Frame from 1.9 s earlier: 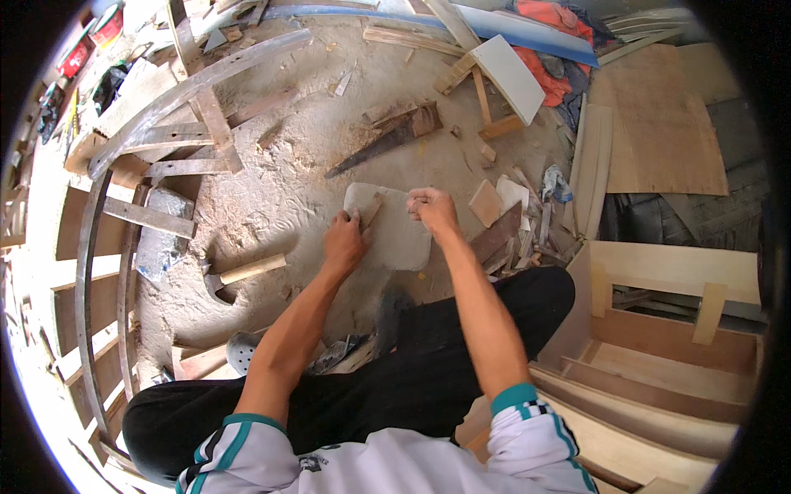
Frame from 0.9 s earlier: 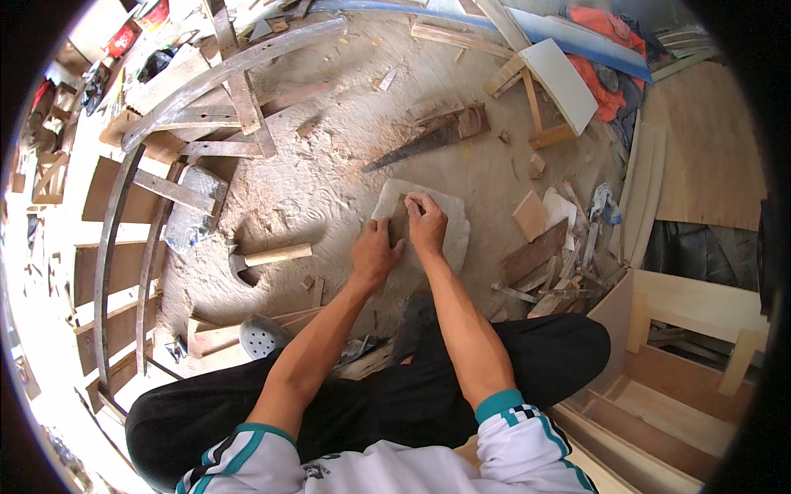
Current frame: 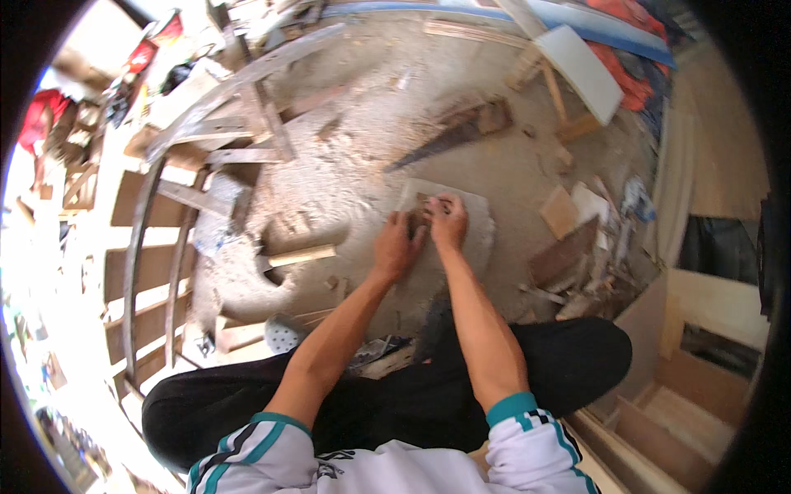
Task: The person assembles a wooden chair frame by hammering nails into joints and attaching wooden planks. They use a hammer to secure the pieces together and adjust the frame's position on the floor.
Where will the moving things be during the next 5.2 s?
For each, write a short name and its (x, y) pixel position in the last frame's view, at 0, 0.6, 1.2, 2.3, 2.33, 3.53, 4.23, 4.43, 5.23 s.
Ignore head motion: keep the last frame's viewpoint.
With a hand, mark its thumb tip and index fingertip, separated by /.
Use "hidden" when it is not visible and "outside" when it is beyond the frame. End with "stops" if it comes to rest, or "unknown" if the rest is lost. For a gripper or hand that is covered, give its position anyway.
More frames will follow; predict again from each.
claw hammer with wooden handle: (292, 258) (292, 258) (292, 258) (292, 258) (292, 258) (284, 260) (291, 259) (378, 231) (475, 195)
short brown wooden strip: (417, 220) (425, 218) (412, 237) (393, 239) (395, 239) (401, 243) (401, 243) (401, 243) (433, 210)
left hand: (421, 230)/(409, 213) (423, 234)/(408, 213) (402, 210)/(397, 202) (422, 211)/(414, 196) (422, 211)/(413, 196) (308, 228)/(306, 229) (340, 172)/(337, 167) (372, 147)/(370, 145) (406, 201)/(403, 199)
right hand: (434, 200)/(439, 197) (433, 199)/(438, 194) (423, 195)/(425, 191) (429, 197)/(429, 191) (429, 197)/(429, 192) (330, 243)/(329, 233) (304, 279)/(318, 269) (371, 259)/(398, 254) (476, 222)/(488, 217)

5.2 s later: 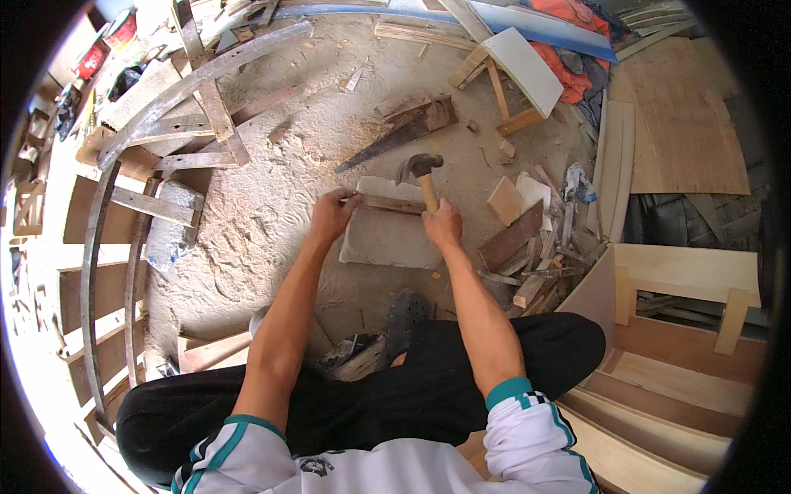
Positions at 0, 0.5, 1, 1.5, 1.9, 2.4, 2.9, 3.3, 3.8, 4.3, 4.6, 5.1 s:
claw hammer with wooden handle: (426, 186) (433, 211) (421, 234) (415, 233) (414, 232) (414, 233) (412, 233) (410, 233) (412, 233) (420, 233) stops
left hand: (358, 198)/(354, 197) (366, 205)/(367, 201) (365, 210)/(367, 207) (367, 212)/(370, 205) (364, 212)/(369, 206) (364, 210)/(368, 205) (365, 213)/(368, 208) stops
right hand: (427, 214)/(438, 207) (411, 223)/(414, 226) (399, 246)/(402, 243) (394, 247)/(399, 245) (393, 247)/(406, 243) (393, 248)/(406, 244) (393, 248)/(404, 242) (390, 249)/(403, 242) (394, 247)/(404, 249) (406, 241)/(407, 248) stops

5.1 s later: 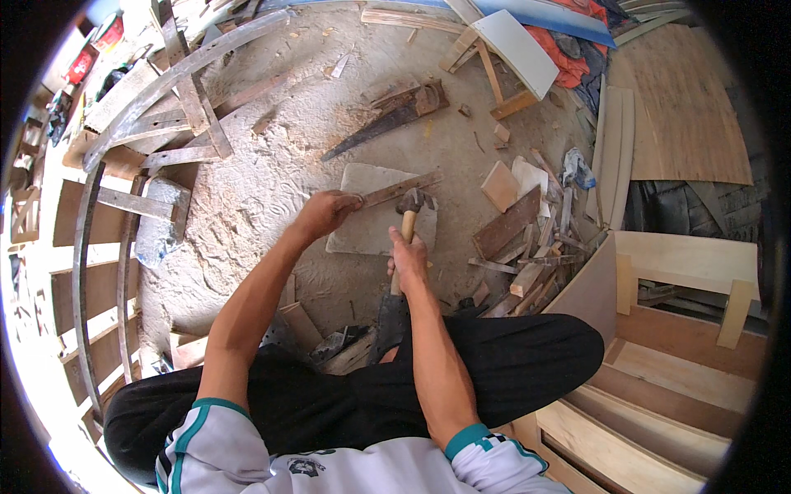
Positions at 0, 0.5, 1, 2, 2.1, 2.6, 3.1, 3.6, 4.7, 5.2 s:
claw hammer with wooden handle: (408, 222) (385, 246) (382, 248) (376, 252) (388, 256) (390, 249) (411, 243) (413, 239) (406, 254) (403, 254)
short brown wooden strip: (388, 193) (388, 193) (388, 194) (386, 195) (387, 195) (388, 195) (394, 193) (374, 189) (360, 183) (361, 182)
left hand: (353, 208)/(359, 200) (353, 216)/(361, 206) (352, 218)/(360, 207) (350, 218)/(358, 208) (351, 218)/(360, 208) (348, 219)/(360, 205) (370, 181)/(365, 164) (382, 195)/(368, 180) (369, 170)/(347, 141) (369, 170)/(350, 135)
right hand: (393, 229)/(396, 239) (365, 254)/(372, 270) (366, 257)/(372, 267) (359, 261)/(365, 266) (367, 257)/(373, 258) (373, 255)/(377, 265) (389, 247)/(390, 257) (392, 244)/(394, 253) (384, 263)/(390, 278) (381, 259)/(387, 277)

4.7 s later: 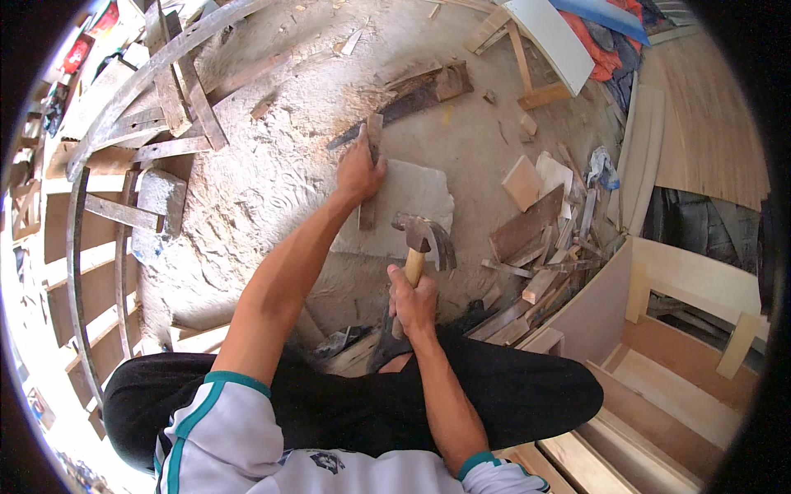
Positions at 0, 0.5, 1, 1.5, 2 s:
claw hammer with wooden handle: (417, 259) (413, 260) (405, 266) (397, 262) (424, 256)

